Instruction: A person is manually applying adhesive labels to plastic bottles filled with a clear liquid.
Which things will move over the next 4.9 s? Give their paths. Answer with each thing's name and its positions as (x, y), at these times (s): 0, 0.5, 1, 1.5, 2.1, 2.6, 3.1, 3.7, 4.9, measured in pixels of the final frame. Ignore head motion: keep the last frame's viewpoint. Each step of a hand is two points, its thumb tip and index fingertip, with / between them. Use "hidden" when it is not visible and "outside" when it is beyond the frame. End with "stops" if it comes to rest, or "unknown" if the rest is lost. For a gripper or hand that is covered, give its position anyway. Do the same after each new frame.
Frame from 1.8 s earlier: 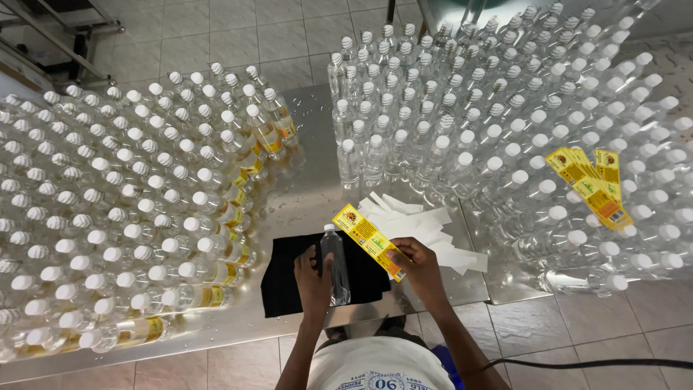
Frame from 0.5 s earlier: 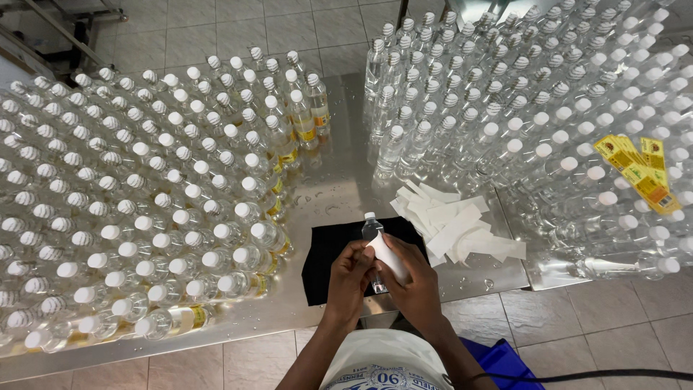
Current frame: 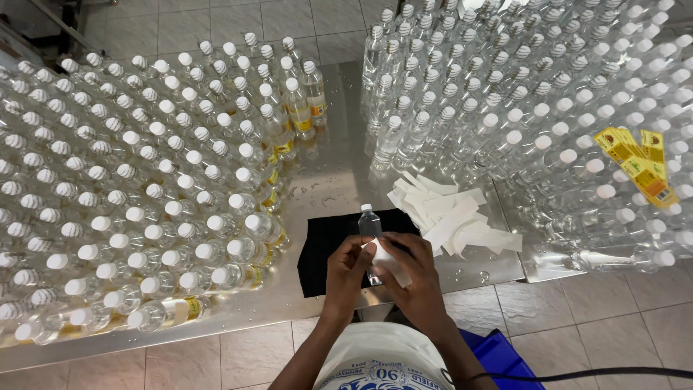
yellow adhesive label: (390, 260) (427, 248) (471, 232) (491, 227) (508, 215) (500, 249) (595, 224) (436, 241) (378, 261)
white label backing strip: (390, 260) (427, 257) (459, 233) (466, 237) (497, 224) (485, 225) (448, 211) hidden hidden
left hand: (374, 253)/(377, 250) (422, 255)/(426, 248) (446, 237)/(448, 231) (460, 220)/(449, 204) (505, 234)/(492, 216) (461, 226)/(465, 226) (423, 205)/(413, 204) (424, 235)/(418, 238) (375, 270)/(359, 270)
right hand: (378, 271)/(382, 247) (434, 252)/(428, 246) (483, 236)/(480, 232) (505, 225)/(494, 219) (510, 232)/(500, 223) (519, 242)/(513, 233) (612, 236)/(603, 233) (457, 234)/(443, 232) (390, 268)/(393, 275)

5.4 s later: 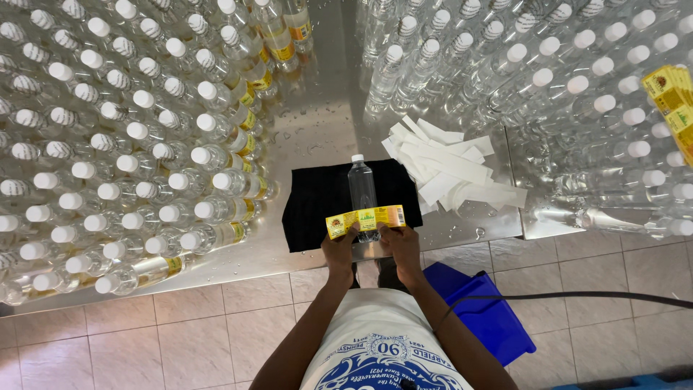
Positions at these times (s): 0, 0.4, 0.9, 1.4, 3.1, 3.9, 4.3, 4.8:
clear plastic bottle with white cap: (363, 198) (365, 196) (350, 181) (309, 218) hidden hidden hidden hidden
yellow adhesive label: (366, 220) (370, 218) (379, 208) (342, 223) hidden hidden hidden hidden
clear plastic bottle with white cap: hidden hidden hidden hidden (596, 192) (380, 187) (363, 194) (368, 194)
left hand: (364, 226)/(352, 228) (366, 227)/(344, 223) (382, 222)/(360, 201) (355, 240)/(342, 202) (343, 233)/(321, 225) (396, 185)/(380, 185) (386, 186)/(353, 186) (379, 191)/(338, 181)
right hand: (379, 226)/(382, 232) (369, 233)/(392, 222) (366, 236)/(401, 206) (344, 254)/(355, 225) (619, 186)/(634, 185) (678, 143)/outside (678, 141)/outside outside

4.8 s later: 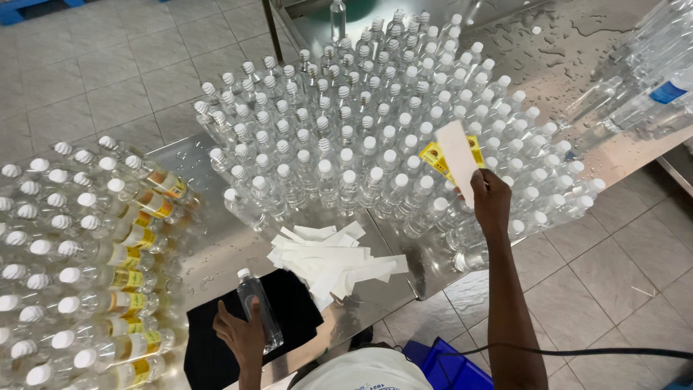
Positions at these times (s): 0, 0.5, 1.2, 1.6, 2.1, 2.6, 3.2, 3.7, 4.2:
yellow adhesive label: (460, 160) (476, 143) (310, 260) (213, 337) (197, 356) (198, 366) (209, 363) (271, 322) (302, 325)
white label backing strip: (460, 160) (476, 143) (310, 260) (213, 337) (197, 356) (198, 366) (210, 370) (250, 332) (298, 334)
left hand: (257, 307)/(221, 309) (248, 324)/(221, 313) (246, 317)/(254, 288) (191, 341)/(203, 339) (183, 364)/(194, 358) (190, 371)/(196, 359) (209, 369)/(212, 363) (223, 349)/(230, 339) (289, 315)/(277, 295)
right hand: (477, 180)/(464, 184) (492, 166)/(493, 162) (328, 285)/(328, 274) (247, 348)/(248, 323) (199, 377)/(193, 345) (195, 386)/(185, 363) (211, 376)/(211, 358) (289, 331)/(285, 328) (311, 316)/(308, 310)

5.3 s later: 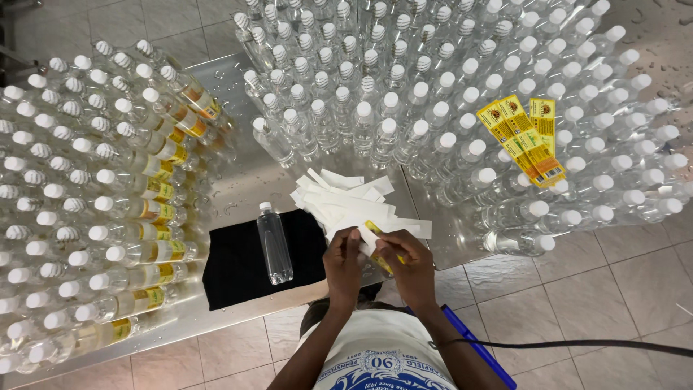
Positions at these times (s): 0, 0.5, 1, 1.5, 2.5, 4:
yellow adhesive label: (384, 247) (424, 214) (389, 227) (279, 241) (268, 260) (275, 259)
white label backing strip: (367, 241) (349, 210) hidden hidden hidden hidden
left hand: (353, 239)/(364, 238) (312, 212)/(320, 211) (335, 233)/(325, 217) (283, 250)/(280, 248) (262, 269)/(262, 279) (268, 274)/(259, 272)
right hand: (380, 251)/(377, 240) (467, 233)/(466, 227) (394, 231)/(395, 224) (270, 259)/(268, 250) (277, 265)/(293, 258) (269, 271)/(294, 259)

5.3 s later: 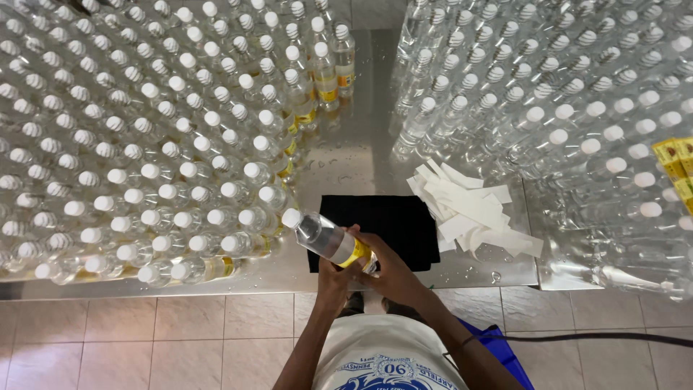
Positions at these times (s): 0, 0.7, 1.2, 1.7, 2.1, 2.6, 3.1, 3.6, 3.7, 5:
clear plastic bottle with white cap: hidden hidden hidden hidden (691, 254) (611, 218) (406, 244) (389, 228) stops
yellow adhesive label: hidden hidden outside outside (553, 219) (474, 237) (424, 229) (401, 239) (405, 239) (430, 240)
white label backing strip: hidden hidden hidden hidden (553, 219) (476, 237) (424, 229) (401, 239) (405, 239) (429, 240)
left hand: (369, 266)/(349, 233) (261, 264)/(217, 280) unknown
right hand: (351, 277)/(351, 236) (477, 248)/(473, 232) outside outside (563, 240)/(559, 239) (596, 212)/(633, 229) (403, 230)/(414, 222) (424, 207)/(408, 202) (412, 216)/(413, 201) (435, 252)/(434, 231)

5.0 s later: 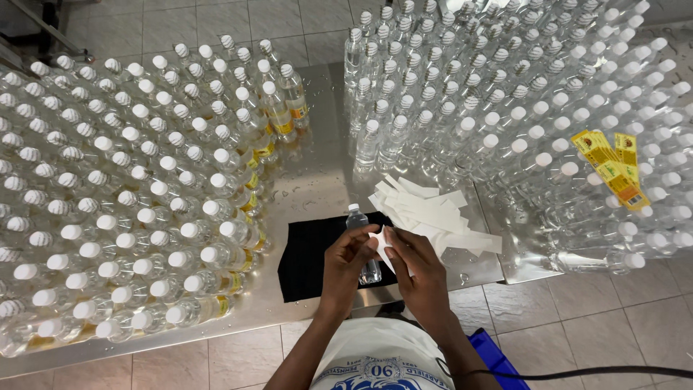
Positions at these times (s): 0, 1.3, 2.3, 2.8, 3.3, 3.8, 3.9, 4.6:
yellow adhesive label: (386, 247) (481, 217) (433, 235) (415, 244) (472, 231) (532, 231) (500, 235) (390, 226)
white label backing strip: (386, 247) (480, 234) (423, 237) (405, 226) (394, 219) (439, 203) hidden hidden
left hand: (376, 248)/(379, 233) (480, 228)/(485, 223) (412, 221)/(408, 215) (408, 241)/(414, 233) (369, 214)/(366, 210) (440, 211)/(414, 201) (473, 249)/(463, 232) (390, 230)/(381, 232)
right hand: (391, 258)/(387, 238) (491, 231)/(488, 223) (446, 236)/(441, 237) (415, 248)/(407, 247) (519, 254)/(515, 251) (544, 244)/(537, 244) (512, 233)/(504, 234) (404, 266)/(395, 271)

